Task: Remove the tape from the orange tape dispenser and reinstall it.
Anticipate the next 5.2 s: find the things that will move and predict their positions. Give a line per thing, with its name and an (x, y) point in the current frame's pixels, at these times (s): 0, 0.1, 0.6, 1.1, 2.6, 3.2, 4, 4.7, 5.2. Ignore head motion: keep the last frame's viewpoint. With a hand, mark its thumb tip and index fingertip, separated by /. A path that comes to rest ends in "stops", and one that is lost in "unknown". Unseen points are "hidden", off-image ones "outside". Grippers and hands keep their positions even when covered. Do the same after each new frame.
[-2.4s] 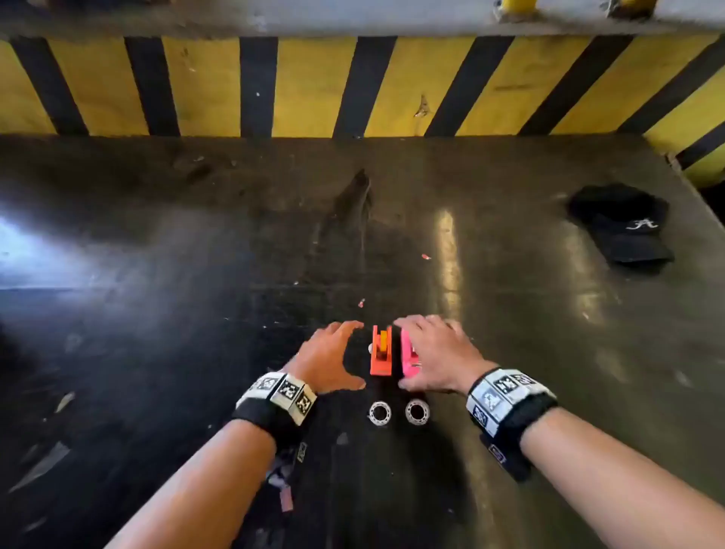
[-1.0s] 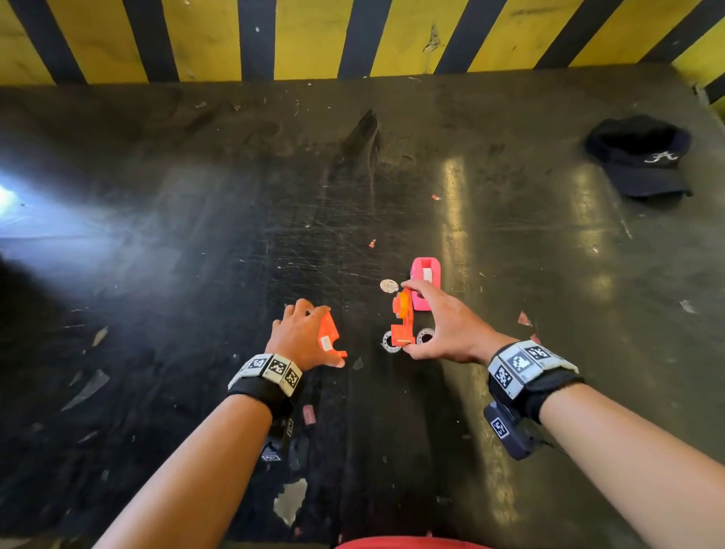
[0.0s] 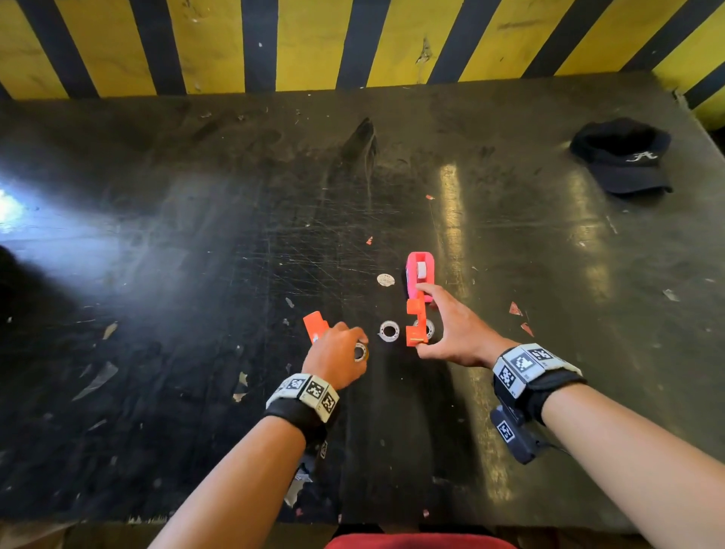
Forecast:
orange tape dispenser body: (417, 321) (415, 324) (422, 327) (417, 324) (390, 314) (394, 310) (397, 314) (400, 311) (397, 308)
orange dispenser side cover: (316, 326) (316, 326) (316, 326) (316, 326) (341, 312) (373, 300) (375, 300) (386, 303) (385, 304)
white tape roll: (389, 331) (389, 331) (391, 332) (401, 308) (386, 297) (393, 291) (396, 295) (398, 292) (394, 289)
left hand: (363, 357)/(365, 338) (363, 364)/(363, 344) (392, 338)/(403, 316) (399, 299)/(402, 294) (352, 337)/(336, 291) (368, 330)/(379, 270) (376, 334)/(381, 266) (389, 334)/(389, 271) (385, 311)/(387, 259)
right hand: (417, 350)/(418, 288) (417, 352)/(416, 291) (422, 353)/(421, 291) (417, 350)/(417, 284) (390, 336)/(390, 282) (395, 335)/(396, 282) (400, 339)/(401, 285) (400, 335)/(402, 283) (398, 328)/(400, 278)

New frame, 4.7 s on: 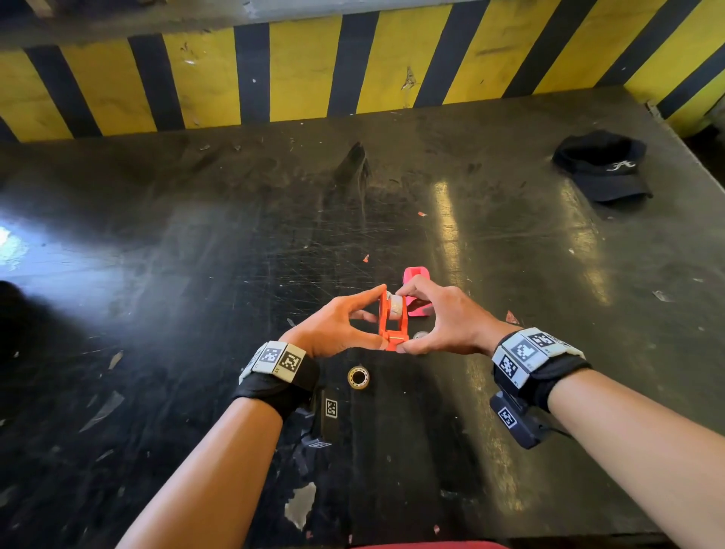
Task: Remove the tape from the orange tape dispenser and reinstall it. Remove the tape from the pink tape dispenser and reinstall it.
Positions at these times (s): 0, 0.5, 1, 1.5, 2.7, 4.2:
orange tape dispenser body: (398, 325) (395, 322) (389, 330) (395, 331) (396, 323) (375, 294)
orange dispenser side cover: (384, 318) (383, 318) (376, 326) (383, 329) (385, 319) (367, 293)
white tape roll: (395, 307) (391, 304) (386, 310) (391, 310) (394, 311) (374, 287)
left hand: (388, 347)/(386, 287) (383, 325)/(382, 275) (387, 320)/(387, 305) (394, 324)/(394, 324) (393, 360)/(403, 349) (378, 317)/(373, 269)
right hand: (399, 348)/(398, 298) (397, 341)/(396, 293) (391, 350)/(390, 300) (394, 351)/(396, 297) (401, 355)/(398, 293) (420, 319)/(415, 265)

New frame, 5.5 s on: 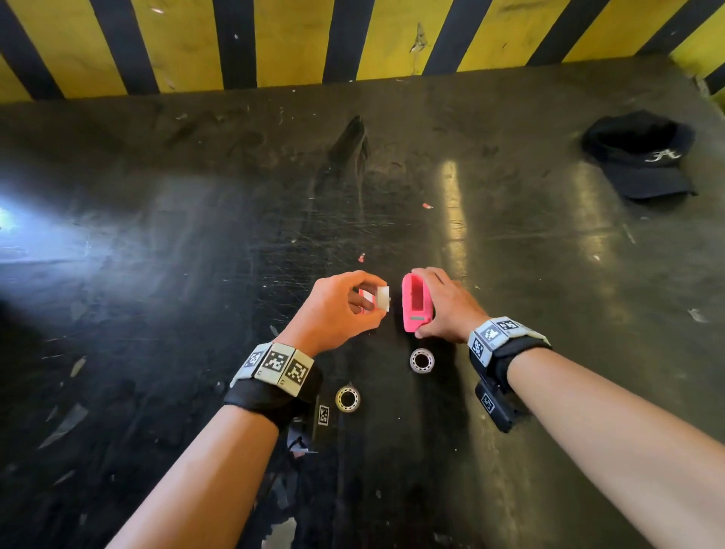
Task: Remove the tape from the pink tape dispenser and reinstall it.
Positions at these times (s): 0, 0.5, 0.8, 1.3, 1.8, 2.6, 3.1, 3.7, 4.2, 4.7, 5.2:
white tape roll: (421, 361) (421, 361) (421, 361) (421, 361) (421, 361) (412, 329) (406, 324) (404, 317) (403, 317) (397, 301) (408, 297)
white tape roll: (383, 298) (374, 296) (384, 300) (381, 333) (380, 378) stops
clear plastic tape spindle: hidden (383, 300) (392, 304) (409, 315) (427, 337) (442, 335) (418, 324) (413, 318) hidden hidden hidden
left hand: (381, 316)/(383, 284) (375, 314)/(375, 283) (385, 317)/(385, 289) (385, 348)/(384, 324) (395, 386)/(386, 351) (411, 330)/(412, 320) (400, 325)/(404, 308) (403, 323)/(404, 305) (401, 321)/(405, 305) (395, 306)/(399, 289) (407, 302)/(407, 282)
right hand: (415, 339)/(415, 270) (388, 300)/(389, 287) (391, 310)/(394, 302) (413, 320)/(418, 317) (433, 340)/(438, 340) (451, 339)/(453, 339) (421, 326)/(423, 325) (415, 320)/(414, 321) (419, 326)/(425, 295) (413, 334)/(415, 269) (413, 347)/(408, 277)

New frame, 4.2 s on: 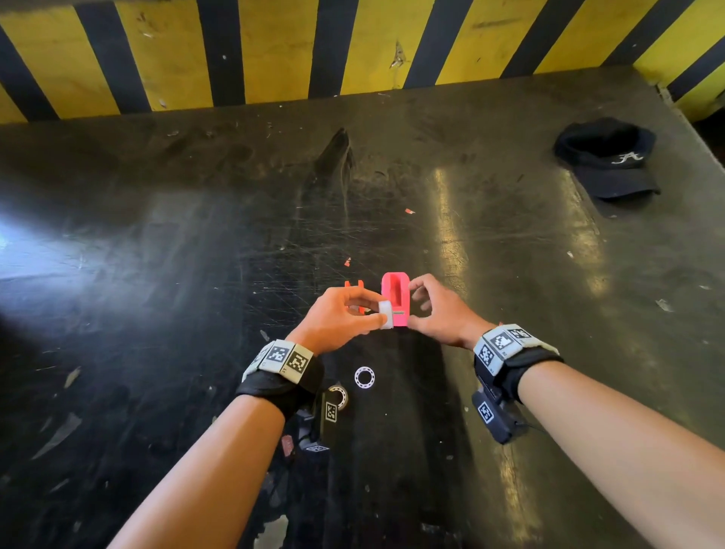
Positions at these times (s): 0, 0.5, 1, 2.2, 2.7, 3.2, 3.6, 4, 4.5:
pink tape dispenser: (395, 299) (396, 299) (393, 309) (391, 321) (391, 322) (392, 325) (390, 320) (391, 316) (400, 305)
white tape roll: (385, 315) (379, 299) (390, 295) (391, 309) (391, 309) (392, 312) (389, 309) (391, 306) (400, 299)
left hand: (383, 318)/(386, 303) (377, 304)/(381, 289) (389, 300)/(388, 282) (388, 315)/(388, 303) (387, 316)/(387, 302) (387, 316)/(386, 313) (383, 339)/(385, 338) (381, 345)/(393, 340) (336, 370)/(349, 357)
right hand: (402, 324)/(407, 294) (398, 332)/(398, 270) (396, 344)/(391, 278) (394, 358)/(392, 295) (395, 358)/(391, 295) (392, 360)/(395, 299) (387, 355)/(391, 298) (389, 349)/(395, 293) (401, 341)/(403, 277)

